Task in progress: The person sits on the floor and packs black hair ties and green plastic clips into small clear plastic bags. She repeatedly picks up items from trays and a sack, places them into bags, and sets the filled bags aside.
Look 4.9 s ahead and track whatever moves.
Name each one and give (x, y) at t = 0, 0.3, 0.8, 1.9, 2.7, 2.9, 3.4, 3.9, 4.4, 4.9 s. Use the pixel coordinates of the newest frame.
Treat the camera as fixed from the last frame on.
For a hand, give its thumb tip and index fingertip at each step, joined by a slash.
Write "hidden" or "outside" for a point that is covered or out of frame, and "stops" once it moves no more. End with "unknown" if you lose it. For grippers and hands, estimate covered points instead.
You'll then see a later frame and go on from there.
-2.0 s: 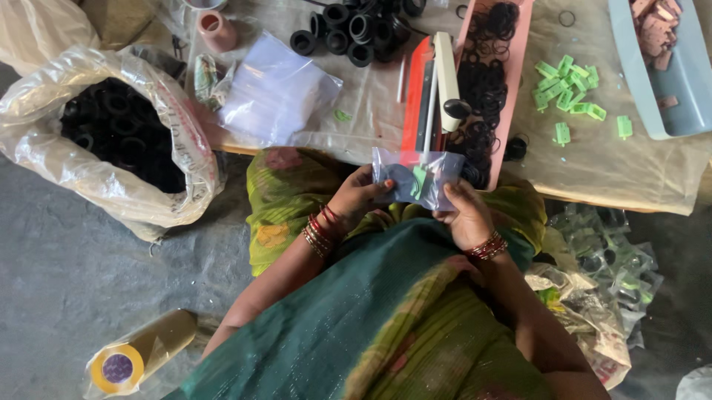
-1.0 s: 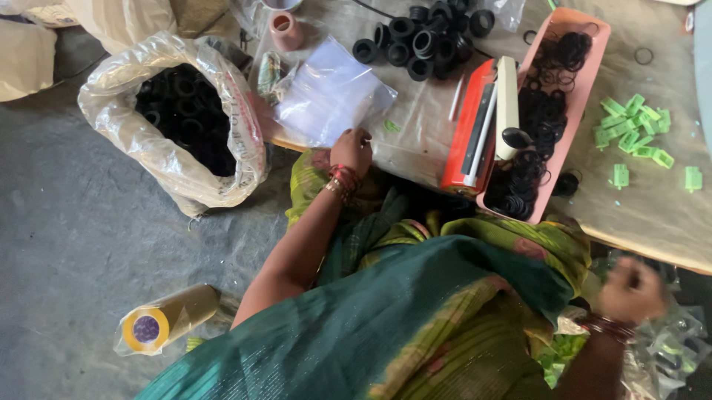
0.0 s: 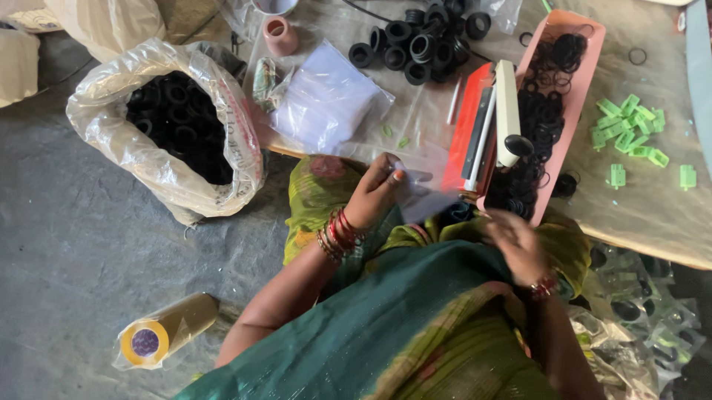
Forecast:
small clear plastic bag: (421, 191) (421, 185) (426, 190) (419, 176) (422, 194) (404, 189) (360, 184) (375, 182) (410, 186) (404, 177)
thick black rubber ring: (422, 48) (422, 48) (422, 48) (422, 48) (422, 48) (422, 48) (422, 48) (430, 147) (417, 201) (429, 198)
left hand: (400, 174)/(403, 174) (388, 166)/(391, 163) (387, 184)/(389, 185) (434, 220)/(428, 211) (402, 205)/(410, 195) (387, 199)/(395, 185) (348, 194)/(352, 180) (365, 195)/(373, 180) (396, 198)/(408, 181) (416, 217)/(426, 190)
right hand: (496, 228)/(493, 213) (458, 206)/(450, 198) (465, 203)/(478, 190) (430, 223)/(439, 201) (428, 220)/(424, 208) (411, 209)/(414, 196) (412, 117)/(406, 105) (438, 161)/(435, 154) (431, 216)/(428, 205) (436, 206)/(441, 197)

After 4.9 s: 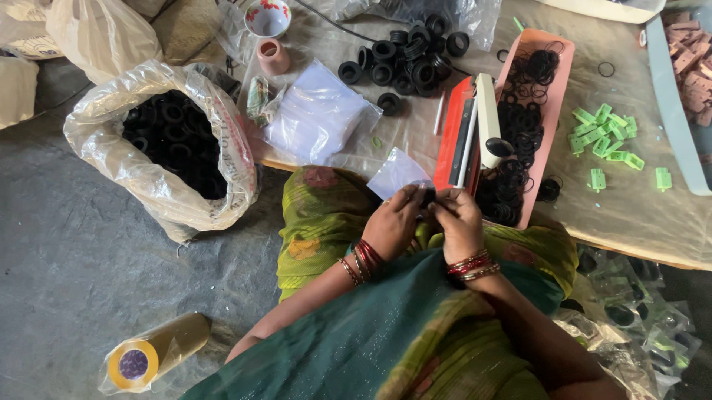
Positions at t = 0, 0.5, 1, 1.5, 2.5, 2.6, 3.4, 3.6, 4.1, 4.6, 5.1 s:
small clear plastic bag: (399, 178) (412, 189) (413, 204) (415, 202) (416, 195) (416, 197) (426, 202) (421, 202) (425, 202) (421, 200) (433, 200)
thick black rubber ring: (425, 197) (420, 198) (414, 199) (408, 201) (411, 194) (412, 195) (422, 200) (417, 200) (421, 200) (416, 196) hidden
left hand: (413, 216)/(422, 189) (408, 209)/(417, 185) (397, 208)/(406, 190) (397, 205)/(406, 186) (399, 201)/(408, 183) (399, 202)/(410, 183) (407, 204)/(419, 186) (403, 204)/(414, 186) (406, 206)/(417, 187) (404, 203)/(414, 184) (416, 208)/(428, 188)
right hand: (433, 205)/(437, 196) (420, 204)/(433, 195) (459, 198)/(464, 194) (484, 195)/(486, 192) (501, 156)/(497, 149) (501, 150)/(498, 146) (551, 181)/(553, 178) (546, 186)/(548, 180) (543, 184)/(548, 176) (577, 185)/(573, 194) (482, 218)/(473, 212)

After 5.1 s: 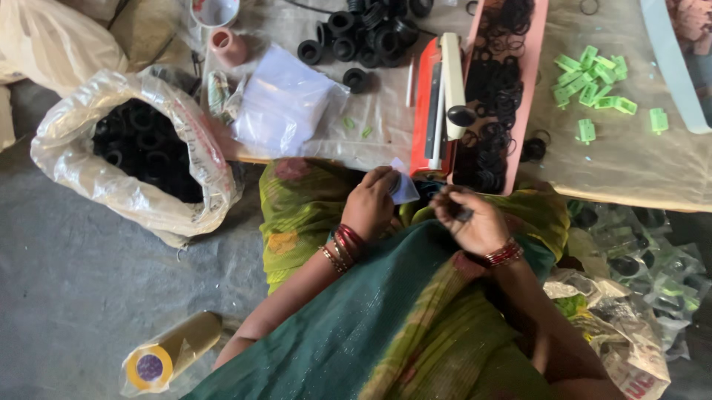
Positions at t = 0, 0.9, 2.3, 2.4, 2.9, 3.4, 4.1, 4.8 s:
small clear plastic bag: (402, 184) (394, 189) (400, 201) (399, 203) (397, 203) (395, 202) (394, 199) (389, 199)
thin black rings: (456, 209) (395, 196) (402, 208) (403, 210) (399, 210) (397, 208) (396, 205) (391, 205)
pile of green plastic clips: (592, 81) (592, 81) (611, 84) (617, 84) (623, 116) (594, 124) stops
left hand: (385, 194)/(394, 172) (382, 198)/(391, 175) (380, 207)/(389, 188) (380, 211)/(390, 192) (377, 212)/(387, 192) (374, 209)/(383, 190) stops
right hand: (457, 194)/(448, 189) (420, 185)/(409, 179) (549, 73)/(578, 49) (551, 76)/(577, 54) (563, 118)/(570, 102) (616, 106)/(632, 95) (583, 161)/(601, 148) (588, 152)/(598, 138)

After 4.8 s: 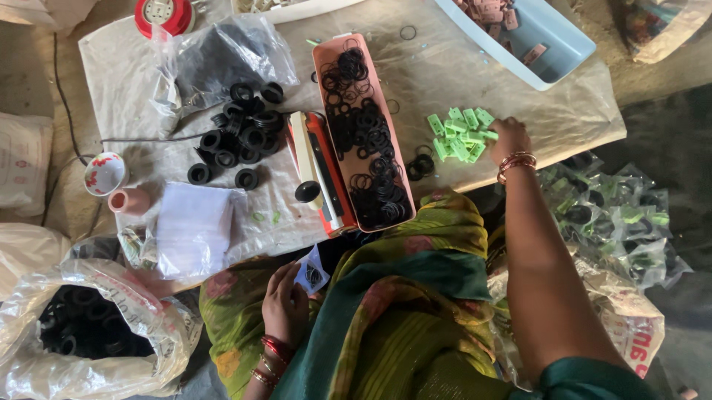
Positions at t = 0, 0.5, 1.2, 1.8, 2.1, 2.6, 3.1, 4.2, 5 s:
small clear plastic bag: (311, 271) (316, 270) (318, 268) (318, 247) (319, 243) (306, 237) (313, 230) (337, 230) (324, 236)
green plastic clip: (487, 134) (510, 139) (513, 137) (403, 204) (324, 249) (320, 237) hidden (339, 238) (334, 239)
left hand: (296, 286)/(297, 266) (301, 284)/(302, 265) (303, 281)/(304, 262) (304, 256)/(305, 235) (310, 255)/(308, 233) (316, 258)/(307, 233) (321, 254)/(311, 236) (327, 242)/(332, 223) (316, 244)/(327, 226)
right hand: (489, 144)/(491, 129) (520, 126)/(526, 122) (511, 142)/(517, 129) (413, 213)/(414, 203) (334, 257)/(331, 245) (326, 242)/(324, 237) (340, 235)/(335, 225) (355, 224)/(358, 215) (335, 239)/(334, 209)

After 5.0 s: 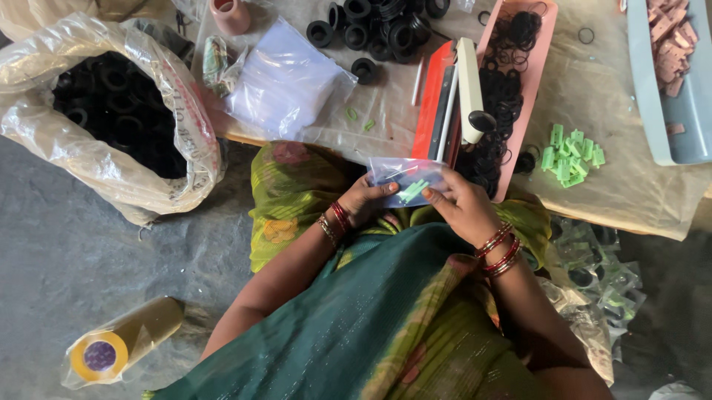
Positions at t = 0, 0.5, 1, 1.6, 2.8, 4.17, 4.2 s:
small clear plastic bag: (405, 182) (401, 181) (402, 182) (410, 183) (421, 132) stops
thick black rubber ring: (385, 181) (380, 182) (378, 185) (386, 181) (403, 131) stops
green plastic clip: (413, 191) (403, 186) (400, 189) (408, 187) (422, 135) stops
red heat sealer with cream lever: (449, 102) (449, 102) (449, 102) (449, 102) (449, 102) (432, 103) (432, 103)
left hand: (394, 186)/(401, 174) (390, 187)/(397, 172) (388, 189)/(392, 174) (396, 186)/(398, 174) (411, 131)/(396, 126) (400, 127)/(400, 131) (400, 128)/(399, 131)
right hand: (425, 192)/(434, 165) (422, 187)/(420, 175) (436, 183)/(437, 172) (452, 180)/(446, 165) (471, 72)/(487, 54) (445, 128)/(459, 106) (445, 128)/(459, 106)

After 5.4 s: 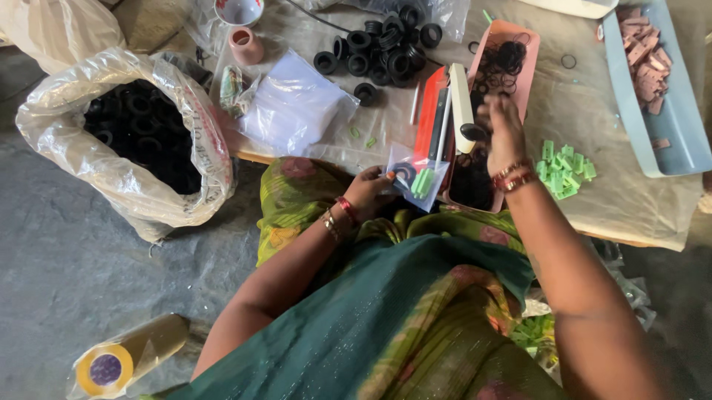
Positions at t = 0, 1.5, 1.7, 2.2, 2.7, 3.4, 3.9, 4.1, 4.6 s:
empty small clear plastic bag: hidden hidden hidden hidden (354, 146) (382, 196) (317, 189) (307, 190) (305, 193)
empty small clear plastic bag: hidden hidden hidden hidden hidden hidden (381, 171) (371, 130) (340, 122)
left hand: (392, 174)/(397, 172) (354, 154)/(355, 148) (344, 142)/(349, 133) (326, 126)/(327, 126) (347, 157)/(345, 154) (378, 213)/(379, 205) (311, 193)/(317, 192) (305, 190)/(311, 192) (302, 194)/(309, 193)
right hand: (495, 106)/(489, 105) (598, 263)/(600, 261) (537, 235)/(544, 234) (518, 228)/(527, 224) (515, 227)/(523, 223) (416, 221)/(430, 183) (390, 159)/(399, 153) (377, 136)/(374, 129) (349, 127)/(346, 120)

